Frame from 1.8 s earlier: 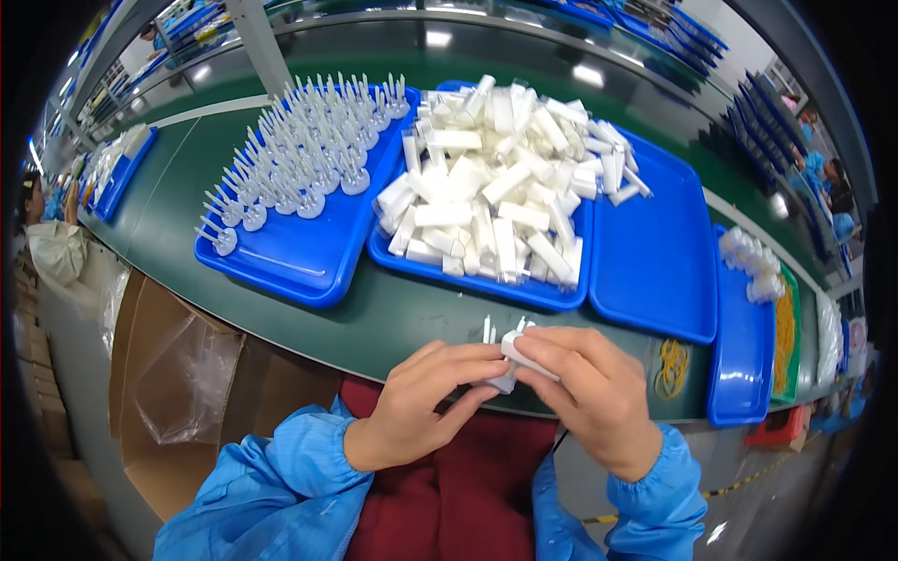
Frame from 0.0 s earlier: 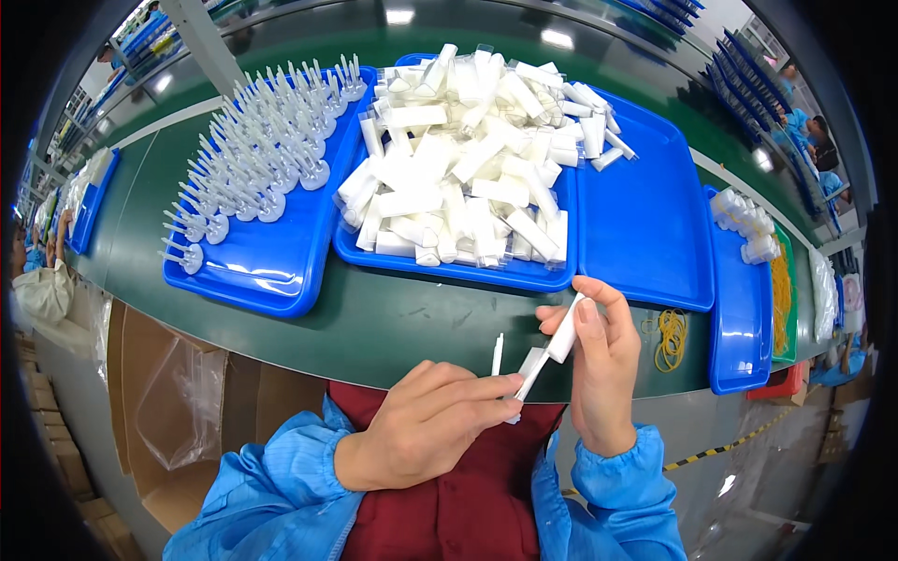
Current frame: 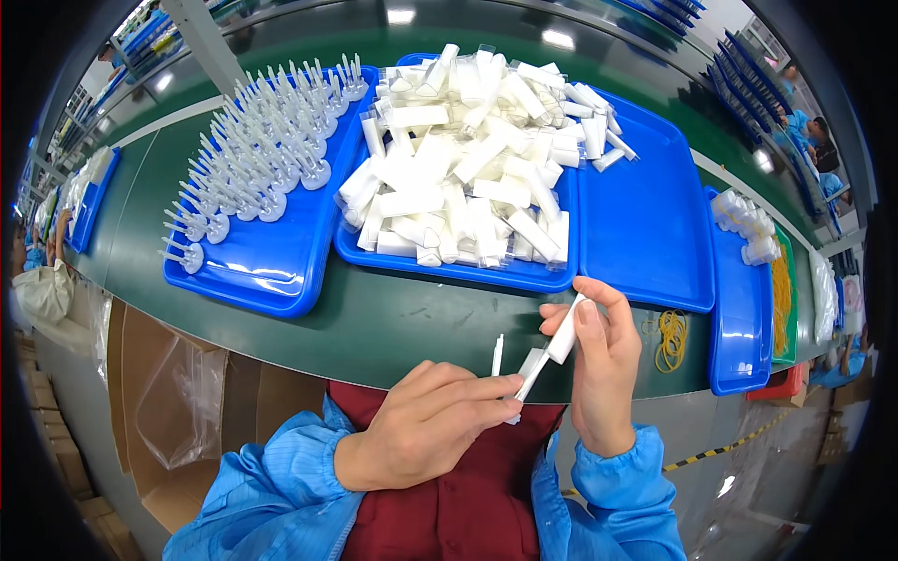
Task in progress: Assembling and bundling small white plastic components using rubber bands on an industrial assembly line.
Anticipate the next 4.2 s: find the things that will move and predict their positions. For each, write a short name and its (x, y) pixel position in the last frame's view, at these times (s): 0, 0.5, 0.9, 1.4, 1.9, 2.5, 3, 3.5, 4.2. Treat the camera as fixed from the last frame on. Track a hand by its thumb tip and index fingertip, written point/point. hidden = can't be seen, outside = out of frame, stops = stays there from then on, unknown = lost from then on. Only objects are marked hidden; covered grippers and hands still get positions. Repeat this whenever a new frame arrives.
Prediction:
clear plastic four-pronged base: (508, 403) (505, 400) (481, 391) (485, 387) (494, 396) (482, 416) (465, 378) (496, 415) (506, 431)
white wedge in clear sleeve: hidden hidden hidden (482, 343) (490, 348) (487, 363) (452, 333) (498, 366) (509, 388)
white wedge in clear sleeve: (565, 331) (554, 339) (505, 360) (510, 353) (514, 366) (491, 350) (474, 338) (511, 373) hidden
white wedge in clear sleeve: hidden hidden hidden (569, 277) (530, 344) (509, 375) (491, 340) (528, 387) (530, 414)
white wedge in clear sleeve: hidden hidden hidden hidden hidden hidden (552, 210) (571, 353) (556, 383)
left hand: (482, 418)/(515, 404) (485, 416)/(509, 401) (470, 400)/(472, 384) (474, 402)/(489, 396) (479, 414)/(502, 400) (473, 422)/(471, 395) (456, 389)/(474, 375) (474, 432)/(510, 420) (486, 455)/(520, 442)
right hand: (585, 302)/(573, 281) (561, 316)/(561, 290) (516, 333)/(523, 295) (572, 281)/(583, 218) (531, 338)/(530, 287) (532, 352)/(495, 311) (542, 228)/(562, 191) (582, 304)/(569, 334) (534, 349)/(551, 366)

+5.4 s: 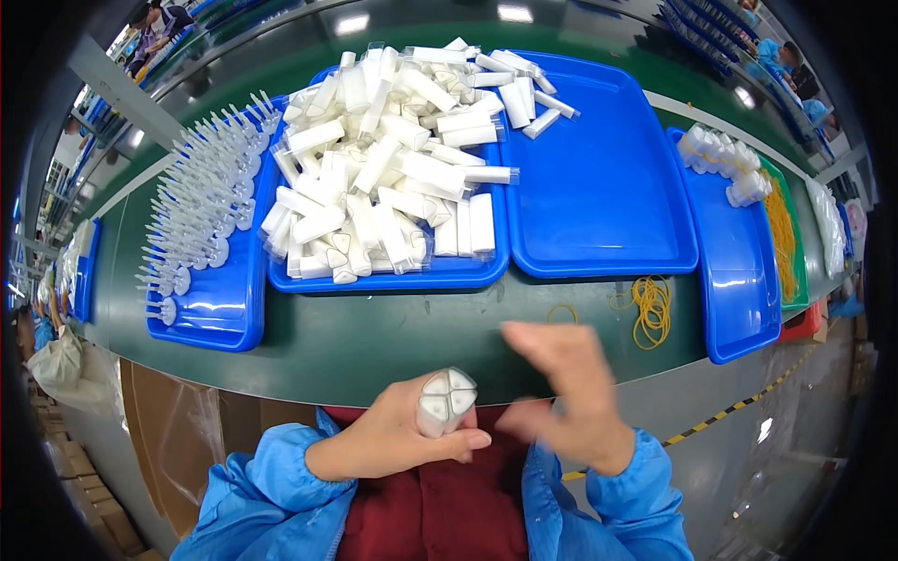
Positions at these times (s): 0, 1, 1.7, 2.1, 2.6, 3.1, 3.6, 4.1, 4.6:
clear plastic four-pronged base: (441, 418) (434, 380) (443, 399) (448, 398) (389, 369) (451, 411) (436, 381) (414, 392) hidden
white wedge in clear sleeve: (436, 384) (430, 340) hidden hidden (375, 325) hidden hidden hidden hidden
white wedge in clear sleeve: (459, 380) (448, 331) hidden hidden (391, 316) hidden hidden hidden hidden
white wedge in clear sleeve: (462, 401) (454, 348) hidden hidden (400, 338) hidden hidden hidden hidden
white wedge in clear sleeve: (435, 408) (431, 363) hidden hidden (377, 349) hidden hidden hidden hidden
yellow rubber band: (561, 317) (474, 387) (456, 425) (462, 425) (353, 372) (504, 304) (456, 372) (403, 404) (747, 189)
left hand: (485, 441)/(475, 413) (473, 404)/(460, 389) (476, 418)/(484, 376) (467, 410)/(472, 369) (431, 391)/(405, 370) (496, 402)/(480, 326) (479, 418)/(456, 260) (349, 308)/(456, 309) (258, 333)/(242, 284)
right hand: (513, 392)/(524, 335) (447, 433)/(464, 330) (435, 462)/(426, 343) (430, 451)/(413, 338) (479, 446)/(495, 380) (466, 326)/(495, 246) (461, 398)/(471, 353) (410, 417)/(389, 376) (744, 201)/(768, 180)

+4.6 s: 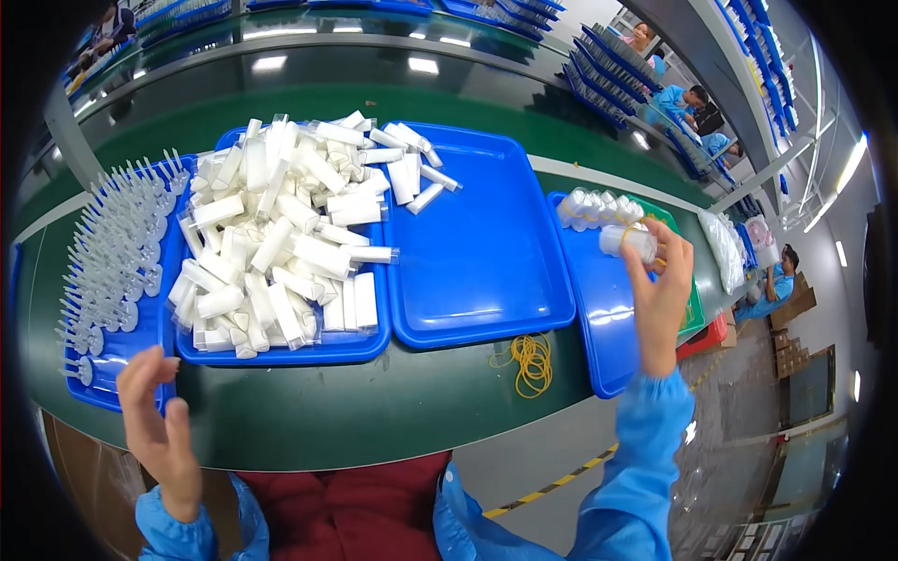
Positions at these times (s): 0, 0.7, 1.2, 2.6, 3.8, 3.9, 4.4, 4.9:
clear plastic four-pronged base: (125, 314) (125, 314) hidden (301, 429) (325, 460) (311, 442) (325, 439) (350, 457)
white wedge in clear sleeve: hidden hidden hidden (354, 411) (347, 428) (330, 400) (348, 402) (361, 429)
white wedge in clear sleeve: hidden hidden hidden hidden hidden hidden (386, 357) (385, 385)
left hand: (174, 403)/(155, 353) (102, 366)/(92, 336) (123, 368)/(115, 347) (313, 447)/(314, 429) (324, 469)/(329, 467) (313, 454)/(310, 446) (330, 452)/(332, 444) (348, 473)/(358, 459)
right hand: (620, 253)/(646, 232) (601, 255)/(628, 253) (626, 246)/(634, 241) (366, 429)/(331, 376) (351, 418)/(340, 373) (358, 277)/(350, 243) (372, 371)/(384, 315) (382, 383)/(381, 332)

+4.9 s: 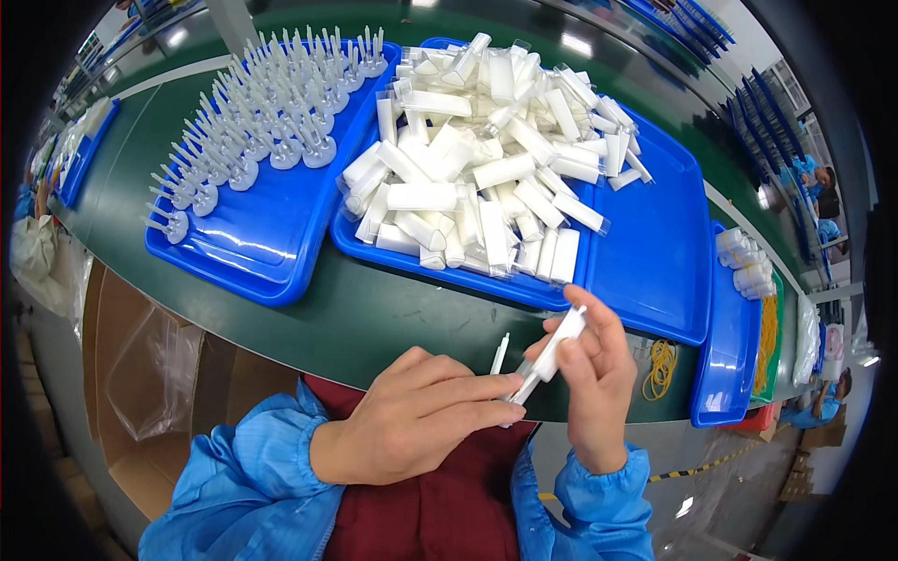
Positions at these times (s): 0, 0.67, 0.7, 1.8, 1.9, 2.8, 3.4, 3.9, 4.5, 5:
clear plastic four-pronged base: (504, 407) (479, 383) (475, 383) (484, 408) (477, 416) (467, 372) (498, 423) (503, 418) (498, 454) (488, 405)
white wedge in clear sleeve: (521, 381) (486, 336) (483, 335) (502, 351) (494, 357) (462, 322) (492, 375) (503, 366) (479, 395) (465, 352)
white wedge in clear sleeve: (558, 344) (509, 347) (507, 346) (504, 367) (503, 369) (476, 325) (506, 379) hidden hidden (485, 352)
white wedge in clear sleeve: hidden (606, 225) (611, 229) (528, 385) (521, 390) (493, 341) (518, 401) hidden hidden (485, 369)
white wedge in clear sleeve: hidden hidden hidden hidden hidden (528, 348) (549, 353) (521, 389) (495, 409) (460, 378)
left hand: (480, 421)/(509, 412) (465, 395)/(480, 382) (464, 396)/(479, 384) (474, 421)/(495, 393) (465, 417)/(482, 400) (448, 392)/(484, 376) (473, 449)/(512, 433) (473, 430)/(500, 420) (512, 427)/(516, 400) (512, 418)/(488, 400)
right hand: (566, 342)/(567, 291) (611, 246)/(611, 222) (615, 254)/(613, 231) (518, 390)/(543, 338) (510, 396)/(533, 347) (520, 363)/(527, 322) (569, 312)/(558, 294) (520, 363)/(528, 336) (463, 449)/(507, 371) (634, 369)/(646, 361)

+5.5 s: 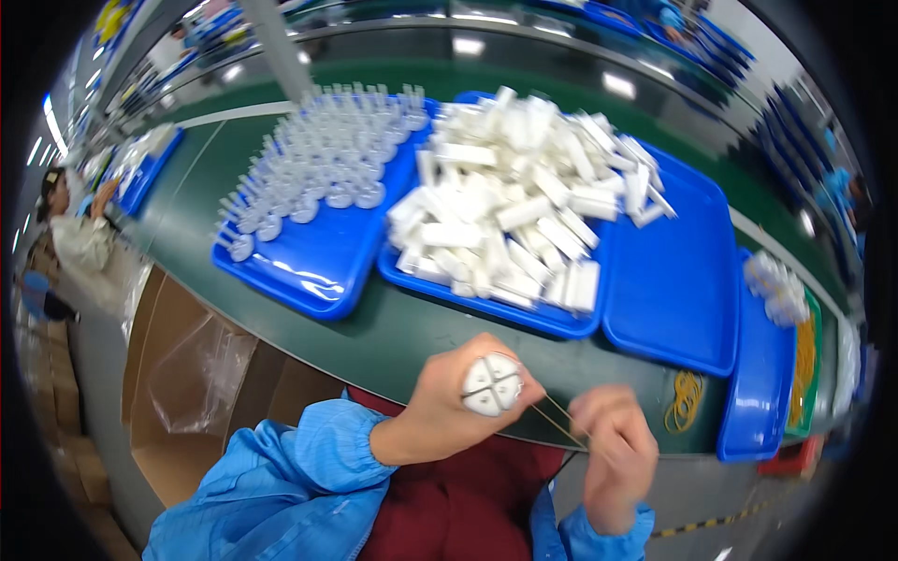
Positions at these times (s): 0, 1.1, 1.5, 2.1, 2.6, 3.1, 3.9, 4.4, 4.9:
clear plastic four-pronged base: (484, 396) (551, 409) (524, 406) (637, 389) (759, 304) stops
clear plastic four-pronged base: hidden hidden hidden hidden (277, 234) (496, 367) (509, 429) (496, 433) (464, 389)
white wedge in clear sleeve: hidden hidden hidden hidden hidden (566, 238) (598, 386) (583, 402) (501, 357)
yellow rubber band: (557, 419) hidden hidden (703, 393) (775, 302) hidden hidden hidden hidden
left hand: (531, 399)/(514, 383) (562, 428)/(562, 309) (496, 411)/(492, 318) (291, 214)/(297, 196) (274, 249)/(279, 229) (472, 387)/(501, 382) (500, 445)/(527, 434) (492, 449)/(510, 431) (457, 406)/(465, 392)
right hand: (576, 445)/(580, 436) (569, 432)/(617, 332) (527, 431)/(523, 391) (680, 396)/(700, 353) (774, 297)/(784, 295) (571, 265)/(584, 235) (621, 327)/(600, 365) (601, 343)/(590, 379) (540, 312)/(537, 292)

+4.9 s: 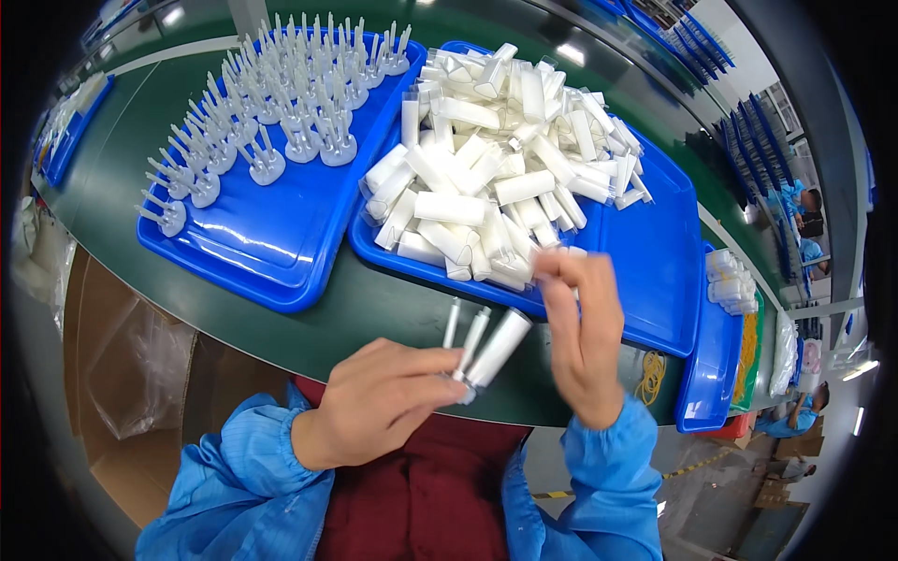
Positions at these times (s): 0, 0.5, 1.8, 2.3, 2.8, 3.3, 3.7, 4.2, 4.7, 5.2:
clear plastic four-pronged base: (462, 386) (479, 362) (471, 383) (487, 395) (499, 411) (471, 388) (481, 386) (506, 424) (483, 414) (500, 445)
white wedge in clear sleeve: (498, 348) (515, 310) (478, 338) (481, 349) (506, 364) (467, 344) (471, 341) (508, 376) (492, 384) (512, 404)
white wedge in clear sleeve: (564, 257) (507, 332) (496, 344) (510, 362) (522, 367) (479, 347) (485, 345) (517, 381) (520, 393) (522, 403)
white wedge in clear sleeve: hidden hidden hidden (588, 296) (546, 383) (492, 352) (503, 347) (530, 404) (524, 416) (518, 426)
white wedge in clear sleeve: hidden hidden hidden hidden (518, 238) (518, 238) (509, 389) (559, 358) (509, 392) (511, 425)
left hand: (446, 399)/(461, 387) (469, 385)/(481, 365) (459, 389)/(478, 382) (466, 415)/(500, 401) (481, 437)/(514, 420) (457, 408)/(485, 392) (456, 407)/(492, 389) (486, 440)/(532, 429) (507, 449)/(493, 340) (530, 457)/(524, 437)
right hand: (535, 296)/(532, 275) (499, 393)/(491, 342) (540, 229)/(533, 195) (584, 282)/(596, 241) (515, 379)/(533, 334) (530, 268)/(531, 228) (510, 405)/(509, 379) (552, 348)/(556, 307) (493, 427)/(518, 371) (532, 449)/(572, 388)

